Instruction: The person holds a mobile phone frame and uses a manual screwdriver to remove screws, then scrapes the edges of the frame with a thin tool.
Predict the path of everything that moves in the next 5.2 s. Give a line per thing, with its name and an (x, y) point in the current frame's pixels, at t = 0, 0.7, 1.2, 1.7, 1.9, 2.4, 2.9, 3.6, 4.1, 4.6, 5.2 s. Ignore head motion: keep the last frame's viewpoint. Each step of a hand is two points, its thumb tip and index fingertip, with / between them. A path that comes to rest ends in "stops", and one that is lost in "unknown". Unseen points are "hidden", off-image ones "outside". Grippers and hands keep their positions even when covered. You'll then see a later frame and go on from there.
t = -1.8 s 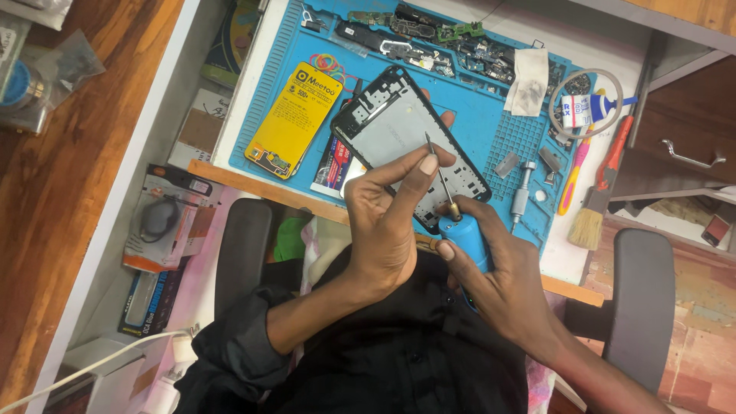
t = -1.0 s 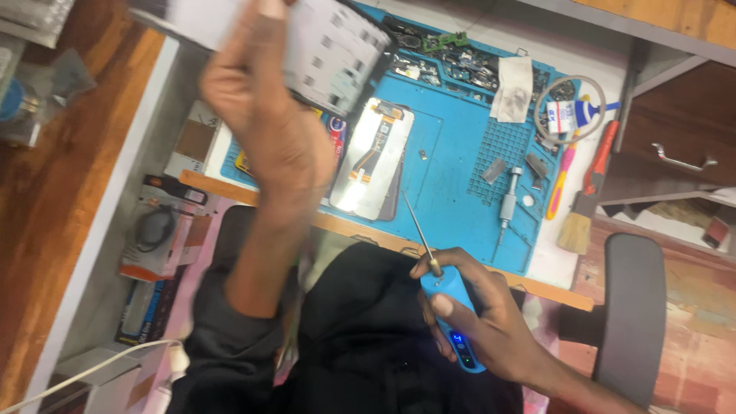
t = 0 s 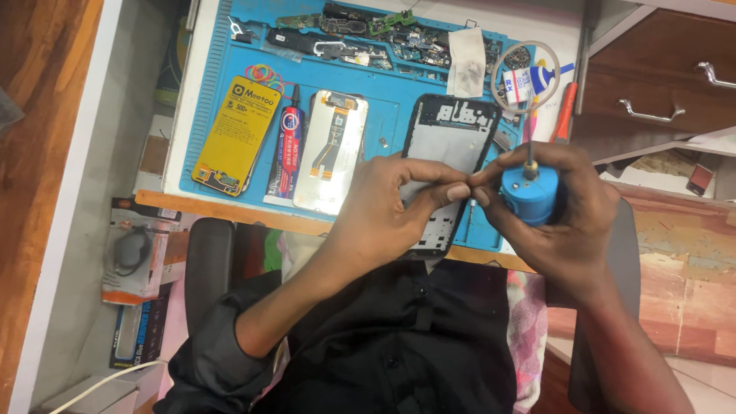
black phone frame with silver plate: (443, 173) (367, 158) (360, 157) (363, 163) (361, 164) (357, 174) (362, 178) (366, 180) (355, 194) (351, 193) (349, 240)
blue rotary tool with metal shaft: (530, 193) (619, 153) (443, 219) (447, 217) (437, 223) (435, 225) (440, 219) (452, 212) (477, 208) (479, 208) (490, 218)
left hand: (463, 189)/(469, 182) (380, 144)/(377, 105) (370, 145)/(379, 103) (374, 149)/(380, 104) (383, 153)/(379, 111) (381, 155)/(377, 125) (386, 159)/(384, 135) (390, 163)/(386, 132) (329, 118)/(401, 124) (333, 122)/(397, 122) (373, 163)/(428, 167)
right hand: (479, 190)/(512, 157) (603, 158)/(623, 129) (424, 221)/(417, 188) (428, 221)/(422, 187) (419, 227)/(413, 196) (419, 228)/(415, 198) (424, 224)/(420, 190) (434, 214)/(433, 183) (458, 227)/(459, 181) (465, 227)/(459, 179) (474, 239)/(463, 185)

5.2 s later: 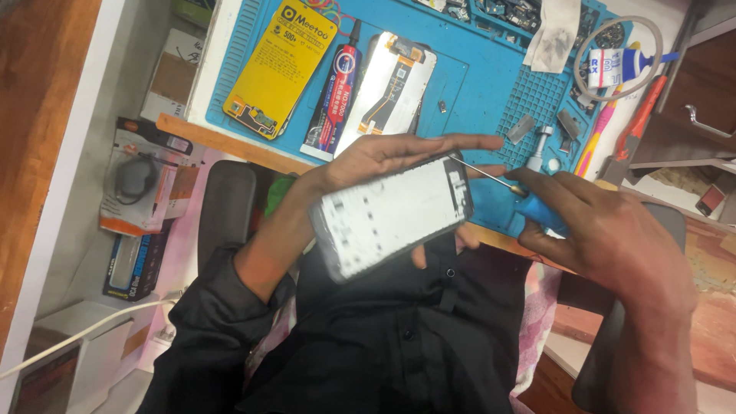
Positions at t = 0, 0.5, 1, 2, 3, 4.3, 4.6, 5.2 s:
black phone frame with silver plate: (392, 216) (369, 199) (375, 204) (392, 221) (384, 216) (412, 233) stops
blue rotary tool with metal shaft: (545, 214) (547, 214) (539, 216) (523, 220) (553, 216) (513, 226) (509, 225) (504, 223)
left hand: (437, 134)/(495, 148) (429, 156)/(489, 178) (437, 154)/(488, 188) (463, 157)/(483, 255) (448, 159)/(495, 225) (452, 158)/(475, 230) (451, 152)/(486, 227) (447, 153)/(503, 179)
right hand: (520, 233)/(522, 173) (528, 235)/(520, 171) (517, 243)/(515, 175) (492, 245)/(490, 170) (524, 241)/(517, 164) (492, 249)/(483, 172) stops

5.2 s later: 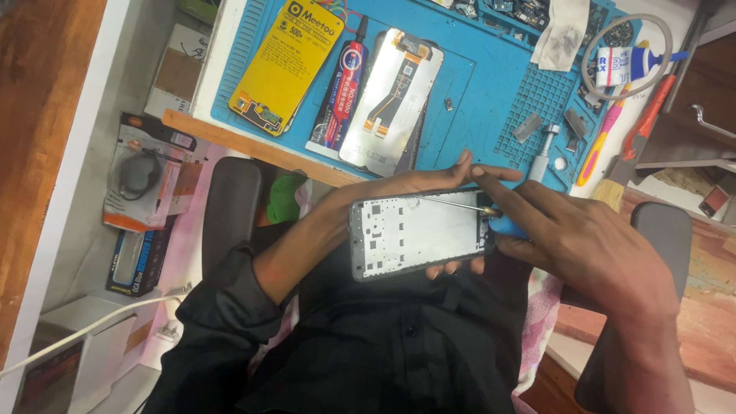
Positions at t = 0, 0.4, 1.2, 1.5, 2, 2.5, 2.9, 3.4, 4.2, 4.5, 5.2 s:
black phone frame with silver plate: (421, 233) (415, 227) (445, 133) (403, 116) (399, 128) (399, 137) (425, 162) (419, 169) (422, 178) (427, 182) (427, 187)
blue rotary tool with metal shaft: (511, 224) (518, 224) (524, 210) (552, 140) hidden hidden hidden hidden hidden hidden hidden
small gray scraper blade: (528, 128) (528, 128) (528, 128) (528, 128) (528, 128) (528, 128) (498, 126) (446, 123) (394, 118) (394, 118) (400, 122)
left hand: (456, 153)/(510, 180) (468, 161)/(481, 238) (329, 98)/(445, 52) (318, 58)/(423, 52) (338, 62)/(424, 54) (336, 71)/(415, 45) (369, 85)/(453, 82) (345, 90)/(425, 106) (344, 101)/(450, 110) (368, 111)/(445, 115) (404, 145)/(397, 99)
right hand: (497, 249)/(486, 173) (503, 247)/(496, 175) (508, 167)/(513, 150) (536, 120)/(555, 63) outside unknown

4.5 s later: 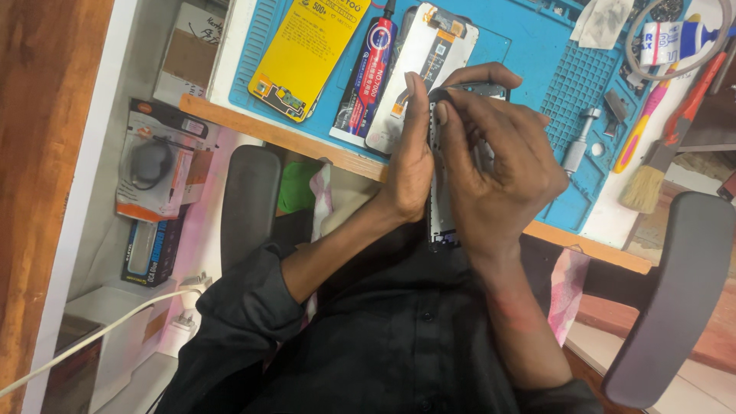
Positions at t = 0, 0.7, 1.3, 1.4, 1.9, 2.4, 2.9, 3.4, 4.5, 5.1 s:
black phone frame with silver plate: (466, 167) (457, 172) (453, 174) (453, 174) (452, 177) (450, 181) (445, 179) stops
small gray scraper blade: (439, 97) (444, 101) (448, 99) (449, 97) (459, 103) (466, 108) (453, 118) (458, 116) (435, 147) (427, 161)
left hand: (405, 89)/(487, 93) (434, 126)/(429, 75) (414, 78)/(498, 96) (413, 77)/(489, 86) (433, 85)/(496, 97) (444, 88)/(501, 101) (435, 88)/(485, 99) (441, 88)/(490, 106) (448, 84)/(491, 110) (447, 81)/(490, 104)
right hand: (446, 107)/(459, 90) (452, 111)/(465, 93) (451, 112)/(463, 92) (452, 113)/(464, 95) (463, 119)/(472, 100) (468, 121)/(482, 101) (458, 124)/(465, 113) (461, 126)/(470, 109) (444, 154)/(448, 139) (442, 168)/(444, 150)

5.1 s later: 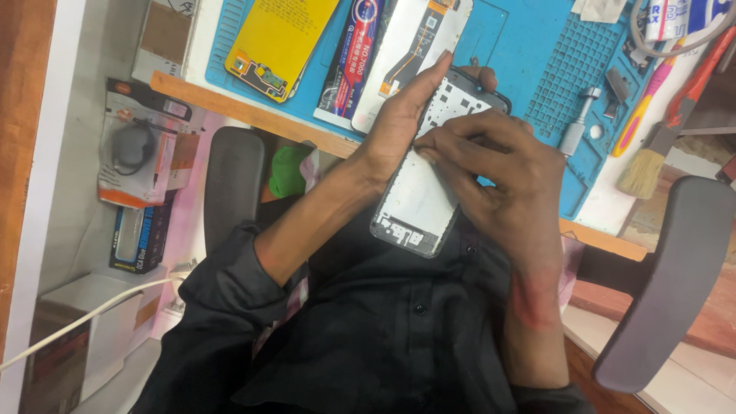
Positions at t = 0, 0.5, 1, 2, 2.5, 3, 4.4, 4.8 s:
small gray scraper blade: (419, 145) (456, 90) (452, 82) (439, 108) (448, 101) (445, 89) (454, 85) (456, 87)
left hand: (441, 56)/(488, 82) (435, 62)/(490, 84) (435, 62)/(484, 83) (436, 69)/(483, 81) (439, 63)/(487, 79) (433, 65)/(482, 82) stops
right hand: (434, 152)/(437, 133) (462, 102)/(471, 86) (458, 97)/(467, 79) (448, 121)/(454, 105) (449, 115)/(456, 100) (450, 102)/(460, 92) (459, 96)/(468, 87) (458, 100)/(466, 81)

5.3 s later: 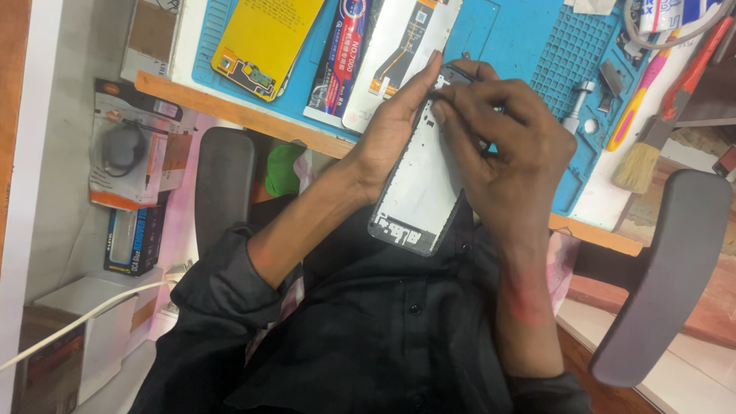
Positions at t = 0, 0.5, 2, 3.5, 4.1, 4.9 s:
black phone frame with silver plate: (429, 161) (440, 154) (435, 133) (425, 124) (432, 137) (419, 119)
small gray scraper blade: (436, 97) (460, 81) hidden (443, 24) (454, 43) hidden
left hand: (428, 58)/(476, 73) (429, 63)/(497, 76) (420, 47)/(486, 32) (410, 31)/(481, 3) (426, 48)/(496, 39) (403, 24)/(485, 10)
right hand: (440, 110)/(445, 94) (464, 95)/(475, 72) (429, 116)/(431, 100) (450, 36)/(462, 11) (458, 55)/(465, 42) (410, 136)/(407, 117)

